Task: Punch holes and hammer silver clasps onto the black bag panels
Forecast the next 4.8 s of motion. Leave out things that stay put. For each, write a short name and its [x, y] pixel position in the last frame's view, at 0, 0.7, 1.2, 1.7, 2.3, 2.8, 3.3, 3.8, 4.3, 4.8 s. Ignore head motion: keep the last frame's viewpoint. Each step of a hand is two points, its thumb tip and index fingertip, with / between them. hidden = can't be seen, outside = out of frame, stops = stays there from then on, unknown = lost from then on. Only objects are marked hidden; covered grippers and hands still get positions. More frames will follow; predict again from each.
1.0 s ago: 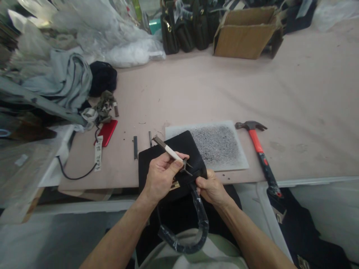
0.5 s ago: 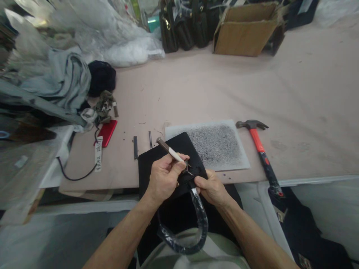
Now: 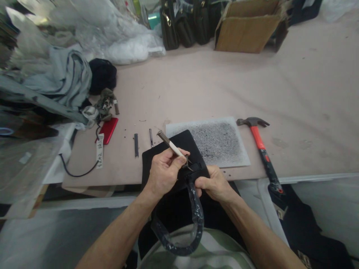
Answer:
black bag panel with wrapped handle: [175, 162] [173, 158] [169, 148] stops
two-pronged metal punch: [174, 148] [179, 145] [183, 145] [188, 153] [190, 154] [190, 151] [190, 154] [193, 154] [166, 134] [113, 153]
claw hammer with red and black handle: [260, 145] [260, 145] [260, 145] [260, 145] [269, 146] [290, 145] [270, 142] [262, 141] stops
left hand: [185, 157]/[189, 154] [187, 154]/[191, 150] [187, 152]/[191, 149] [190, 157]/[193, 155] [191, 157]/[194, 157] [191, 158]/[194, 157] [191, 158]/[193, 159] [193, 157]/[195, 155] [172, 135]/[176, 139] [122, 153]/[124, 160]
right hand: [195, 182]/[196, 190] [191, 172]/[194, 181] [191, 169]/[190, 168] [225, 161]/[222, 159] [263, 139]/[267, 147] [265, 165]/[270, 178] unknown

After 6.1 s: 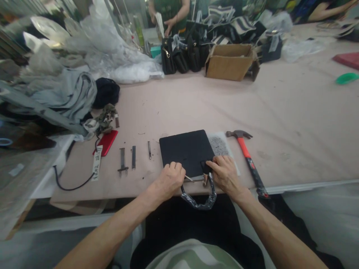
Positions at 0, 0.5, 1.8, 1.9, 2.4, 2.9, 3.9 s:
flat dark steel chisel: [134, 157] [134, 157] [134, 157] [134, 157] [135, 156] [161, 150] [178, 161]
left hand: [177, 175]/[179, 175] [170, 178]/[181, 175] [134, 152]/[134, 152] [135, 152]/[133, 154] [137, 160]/[135, 160] [167, 151]/[161, 148] [183, 164]/[183, 162]

